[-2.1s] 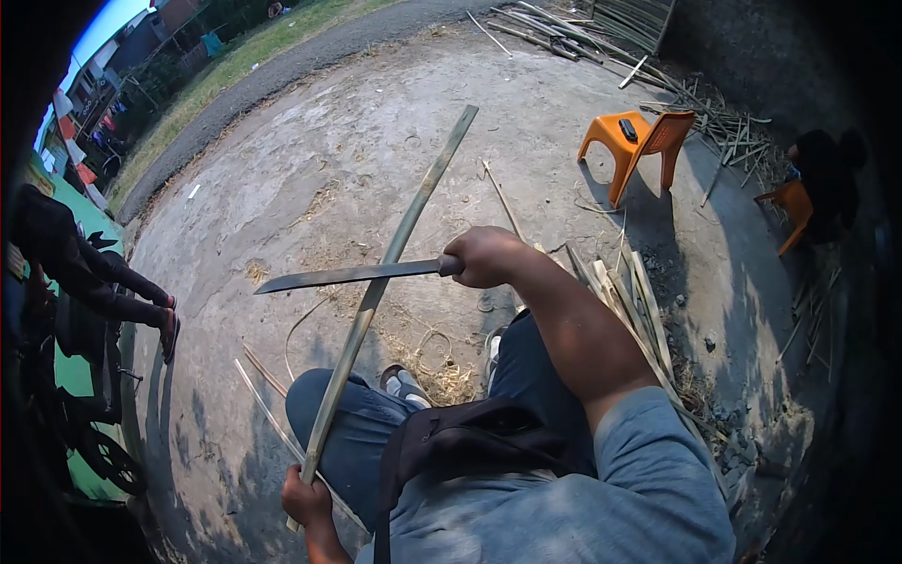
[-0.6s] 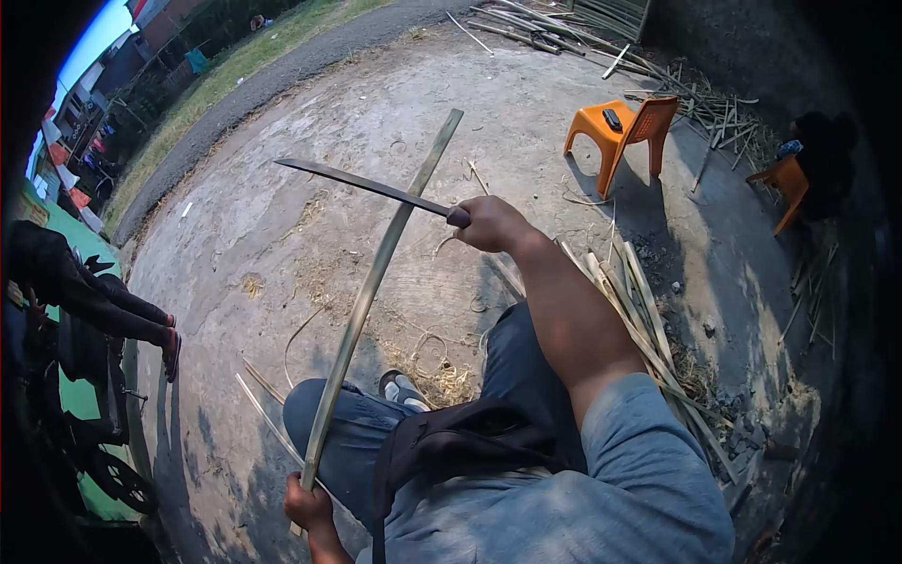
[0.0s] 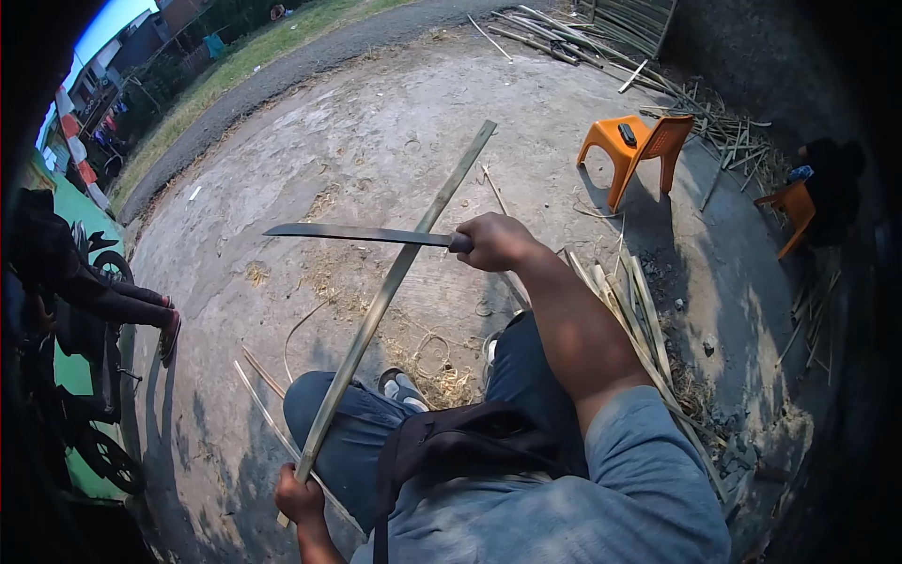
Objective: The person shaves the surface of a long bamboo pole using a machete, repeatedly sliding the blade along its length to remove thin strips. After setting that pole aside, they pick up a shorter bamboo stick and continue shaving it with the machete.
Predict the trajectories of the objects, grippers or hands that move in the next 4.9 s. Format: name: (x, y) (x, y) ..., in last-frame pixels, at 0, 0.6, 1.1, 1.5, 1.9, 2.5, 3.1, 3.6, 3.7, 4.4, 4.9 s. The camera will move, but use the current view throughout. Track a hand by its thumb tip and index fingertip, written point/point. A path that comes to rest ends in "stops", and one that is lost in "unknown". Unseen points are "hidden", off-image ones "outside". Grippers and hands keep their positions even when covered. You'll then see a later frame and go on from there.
machete: (375, 234) (359, 260) (351, 262) (401, 187) (360, 259) (347, 296) (363, 288) (364, 277) (356, 292) (350, 288) (371, 281)
long bamboo strip: (382, 300) (387, 277) (372, 274) (372, 308) (379, 288) (375, 309) (375, 325) (380, 327) (380, 323) (375, 303) (375, 324)
right hand: (468, 254)/(463, 246) (457, 268)/(453, 261) (451, 272)/(451, 264) (474, 241)/(474, 230) (456, 275)/(453, 264) (442, 290)/(438, 281) (460, 285)/(450, 273) (465, 282)/(452, 276) (456, 286)/(446, 279) (451, 283)/(444, 275) (469, 283)/(460, 276)

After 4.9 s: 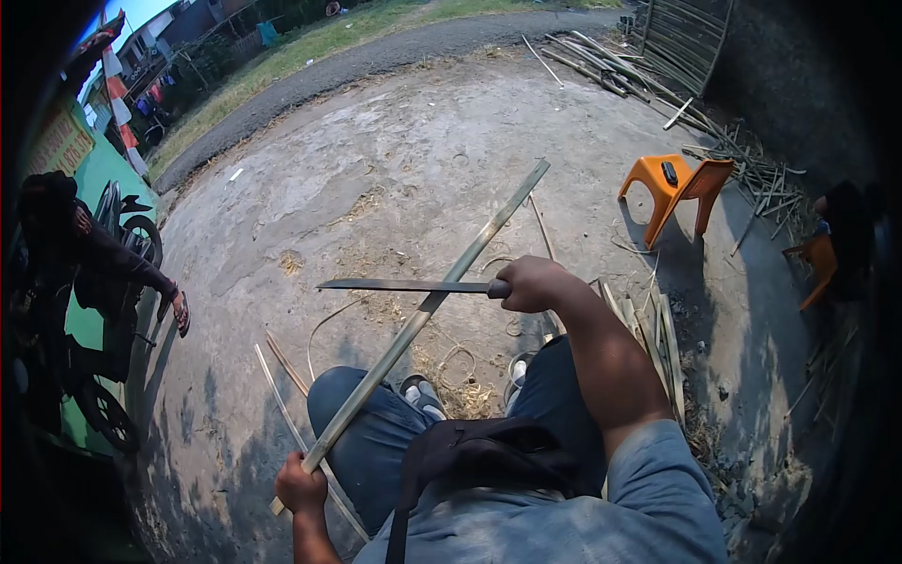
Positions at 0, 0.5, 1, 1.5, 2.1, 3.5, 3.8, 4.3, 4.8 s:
machete: (419, 286) (442, 256) (451, 207) (436, 207) (423, 218) (514, 168) (532, 173) (545, 168) (564, 176)
long bamboo strip: (411, 329) (412, 330) (409, 320) (392, 289) (391, 287) (441, 285) (441, 300) (449, 299) (451, 312)
left hand: (309, 462)/(302, 458) (307, 462)/(300, 458) (312, 463)/(305, 457) (321, 468)/(315, 461) (321, 467)/(316, 461) (325, 460)/(305, 435) unknown
right hand: (514, 301)/(505, 293) (527, 286)/(519, 279) (524, 266)/(517, 257) (519, 262)/(511, 256) (506, 268)/(504, 259) (483, 236)/(483, 235) (496, 230)/(499, 231) (508, 229)/(509, 230) (523, 226)/(527, 227)

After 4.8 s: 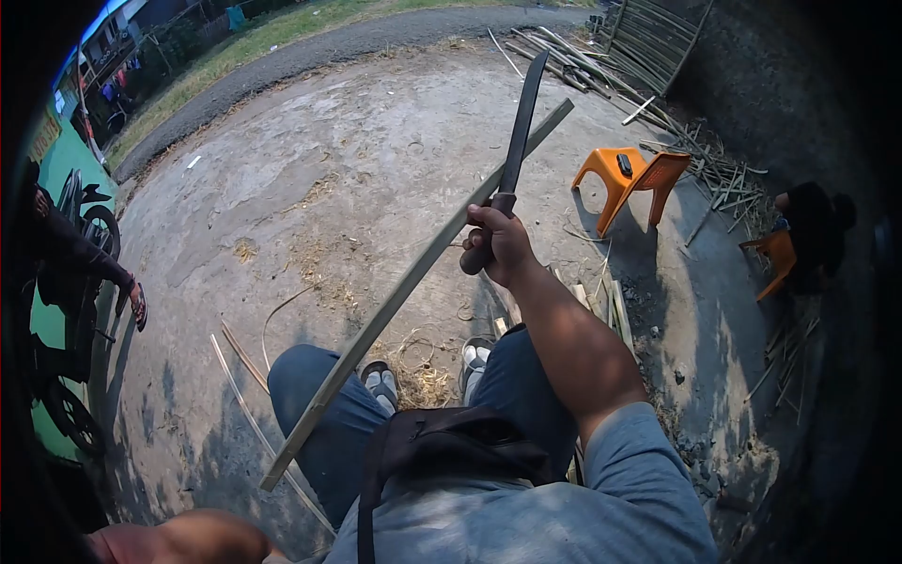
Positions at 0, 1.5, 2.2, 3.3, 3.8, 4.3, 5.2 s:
machete: (514, 158) (361, 241) (379, 226) (383, 200) (369, 215) (379, 254) (377, 271)
long bamboo strip: (402, 289) (365, 281) (366, 306) (358, 283) (357, 282) (368, 297) (377, 313)
right hand: (473, 205)/(477, 207) (443, 276)/(444, 268) (440, 270)/(440, 260) (442, 257)/(446, 250) (445, 260)/(446, 252) (446, 280)/(461, 271) (427, 284)/(446, 274)

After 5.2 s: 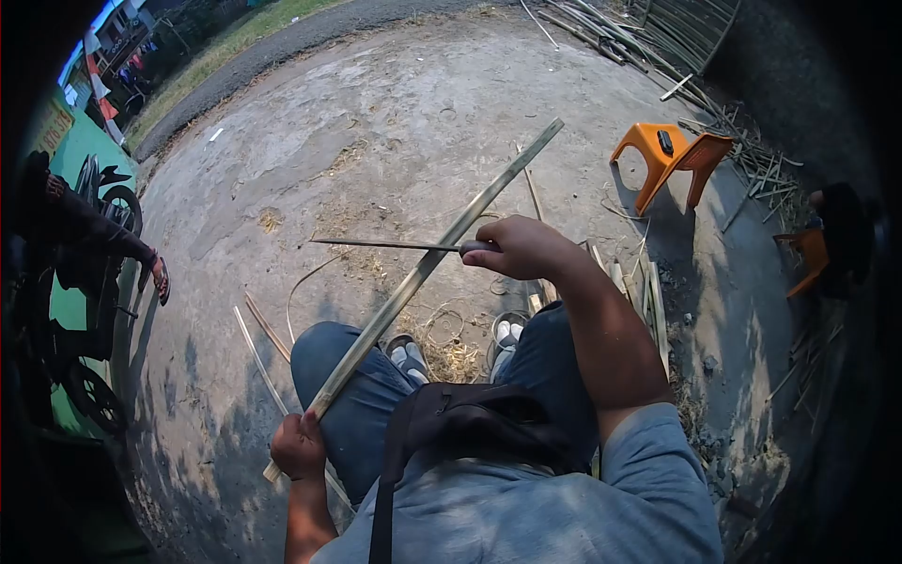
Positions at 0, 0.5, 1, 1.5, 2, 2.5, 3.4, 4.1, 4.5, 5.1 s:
machete: (409, 245) (426, 238) (425, 191) (414, 176) (428, 141) (394, 180) (367, 288) (367, 276) (412, 190) (402, 184)
long bamboo strip: (407, 289) (411, 297) (407, 274) (401, 263) (390, 245) (375, 232) (391, 231) (394, 234) (390, 262) (388, 249)
right hand: (464, 262)/(484, 250) (474, 256)/(495, 246) (482, 230)/(500, 218) (473, 220)/(491, 211) (483, 210)/(495, 202) (483, 229)/(489, 220) (472, 284)/(467, 271) (471, 274)/(463, 265) (492, 240)/(488, 231) (481, 245)/(479, 230)

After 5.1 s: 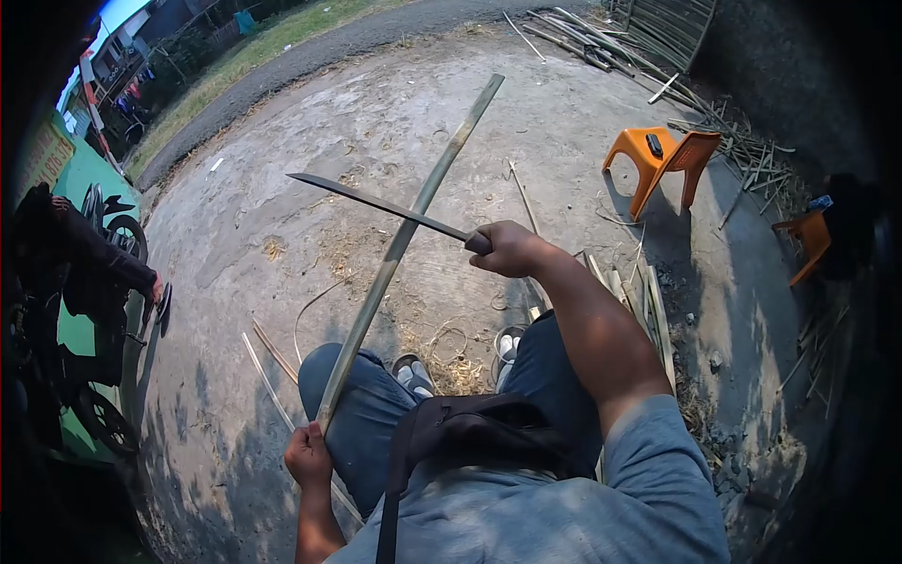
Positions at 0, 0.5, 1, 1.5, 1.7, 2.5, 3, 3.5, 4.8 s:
machete: (395, 209) (421, 164) (388, 203) (378, 271) (434, 165) (421, 189) (429, 165) (375, 265) (374, 299)
right hand: (473, 262)/(471, 248) (479, 235)/(480, 225) (473, 248)/(473, 239) (477, 281)/(472, 267) (491, 236)/(492, 224) (490, 248)/(488, 235) (491, 230)/(495, 221) (474, 276)/(472, 265) (467, 287)/(462, 279)

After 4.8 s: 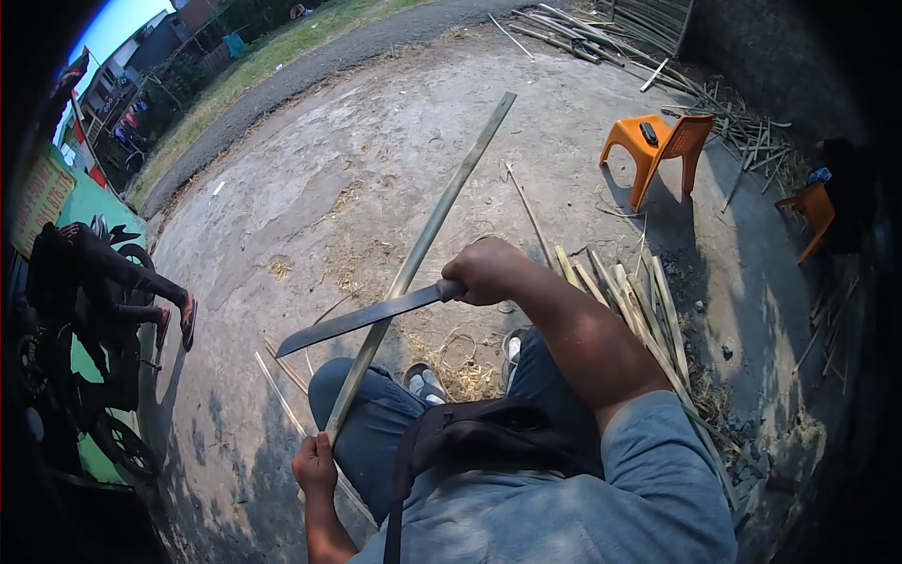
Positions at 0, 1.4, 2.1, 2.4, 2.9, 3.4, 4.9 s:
machete: (375, 313) (369, 315) (360, 296) (389, 204) (384, 209) (381, 298) (398, 266)
long bamboo strip: (402, 281) (399, 267) (389, 258) (386, 270) (383, 271) (397, 301) (404, 306)
right hand: (465, 295)/(460, 286) (464, 288)/(460, 282) (463, 284)/(456, 279) (472, 252)/(471, 245) (471, 253)/(466, 243) (474, 297)/(465, 287) (487, 289)/(479, 279)

